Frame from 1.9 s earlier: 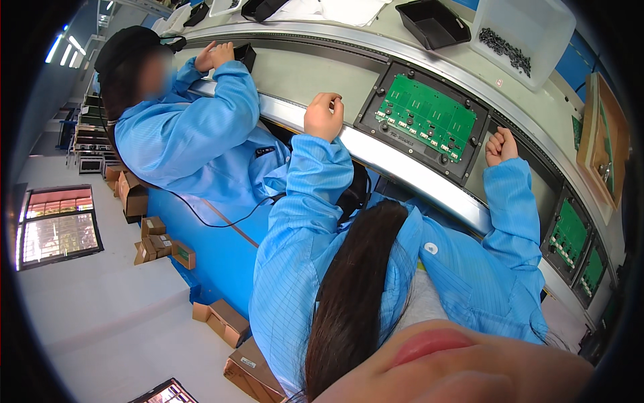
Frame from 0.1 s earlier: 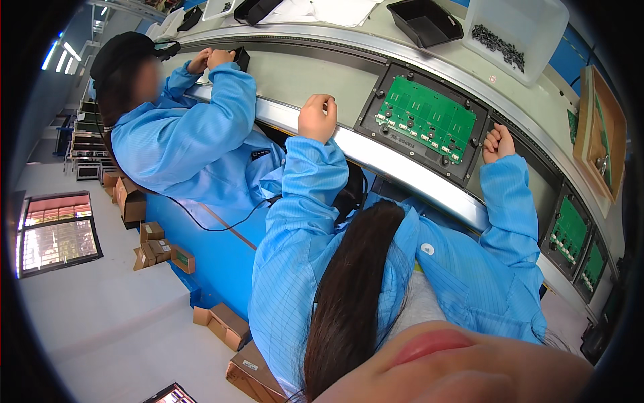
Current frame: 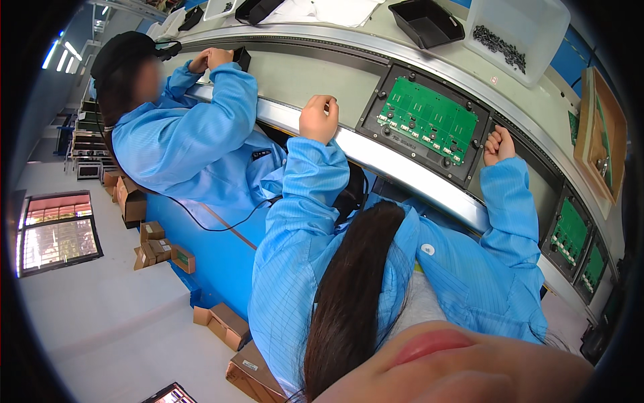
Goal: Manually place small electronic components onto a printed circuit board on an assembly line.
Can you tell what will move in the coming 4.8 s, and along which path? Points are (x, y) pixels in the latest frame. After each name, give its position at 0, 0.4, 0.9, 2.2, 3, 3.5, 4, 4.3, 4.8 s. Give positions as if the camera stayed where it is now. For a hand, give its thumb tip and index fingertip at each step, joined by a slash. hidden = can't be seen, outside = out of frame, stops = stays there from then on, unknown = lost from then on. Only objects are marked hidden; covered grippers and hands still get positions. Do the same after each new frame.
right hand: (496, 125)/(500, 133) (483, 119)/(486, 128) (483, 124)/(485, 131) (497, 121)/(471, 108) (488, 116)/(457, 109) unknown

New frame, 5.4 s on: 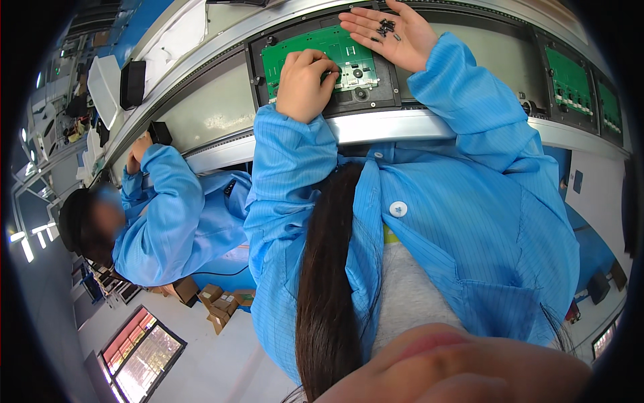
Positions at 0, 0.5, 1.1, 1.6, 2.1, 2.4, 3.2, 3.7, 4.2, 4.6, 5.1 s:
small black capacitor: (375, 40) (375, 40) (376, 41) (375, 42) (372, 43) (376, 41) (378, 43) (375, 45) (348, 49) (326, 76) (336, 75)
left hand: (333, 76)/(334, 71) (336, 74)/(337, 69) (340, 75)/(341, 70) (345, 76)/(345, 71) (341, 80)/(342, 75) (338, 80)/(340, 73) (350, 71)/(350, 68) (357, 53)/(357, 43) (345, 58)/(345, 50) (322, 81)/(323, 76) (329, 78)/(331, 73)

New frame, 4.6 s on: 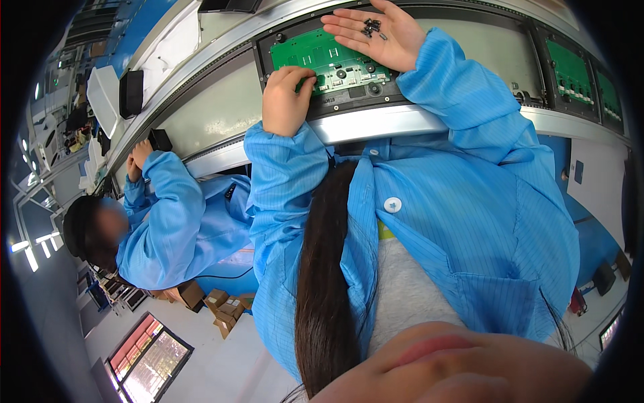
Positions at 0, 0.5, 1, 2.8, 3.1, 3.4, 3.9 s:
handful of small black capacitors: (371, 27) (371, 28) (374, 29) hidden hidden hidden (384, 13)
small black capacitor: (316, 77) (326, 76) (330, 76) hidden hidden hidden hidden
left hand: (312, 82)/(313, 77) (319, 79)/(321, 74) (323, 77)/(325, 73) (177, 181)/(176, 181) (188, 169)/(187, 169) (189, 169)/(187, 169) (206, 146)/(200, 143)

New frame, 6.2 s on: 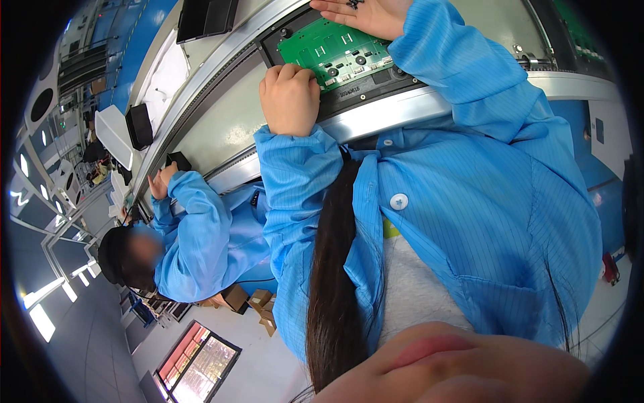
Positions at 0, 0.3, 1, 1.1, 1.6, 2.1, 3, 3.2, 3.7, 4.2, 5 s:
green circuit board in black carrier: (337, 52) (337, 52) (337, 52) (337, 52) (337, 52) (337, 52) (337, 52) (337, 52) (337, 52) (337, 52) (357, 46)
left hand: (309, 82)/(309, 77) (310, 80)/(310, 75) (316, 80)/(316, 77) (319, 83)/(319, 78) (302, 78)/(304, 72) (308, 73)/(312, 67) (322, 71)/(322, 67) (324, 68)/(324, 65) (339, 57)/(339, 53) (369, 45)/(372, 40) (253, 94)/(251, 88)
right hand: outside outside outside outside outside outside outside outside outside outside (325, 88)/(328, 96)

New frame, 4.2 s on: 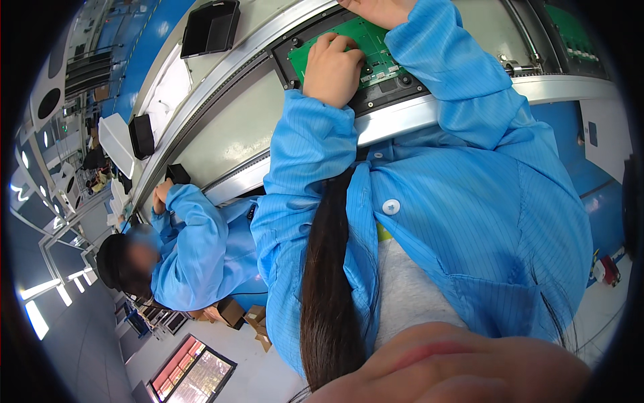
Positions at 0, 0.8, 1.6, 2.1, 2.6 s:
green circuit board in black carrier: (344, 55) (337, 71) (410, 37) (411, 14) (411, 14)
left hand: (357, 62)/(361, 57) (250, 109)/(249, 104) (259, 113)/(260, 108) (263, 108)/(264, 103) (265, 105)/(266, 100)
right hand: outside (315, 103)/(318, 111) (387, 75)/(395, 74) (209, 19)/(213, 28) outside/(203, 8)

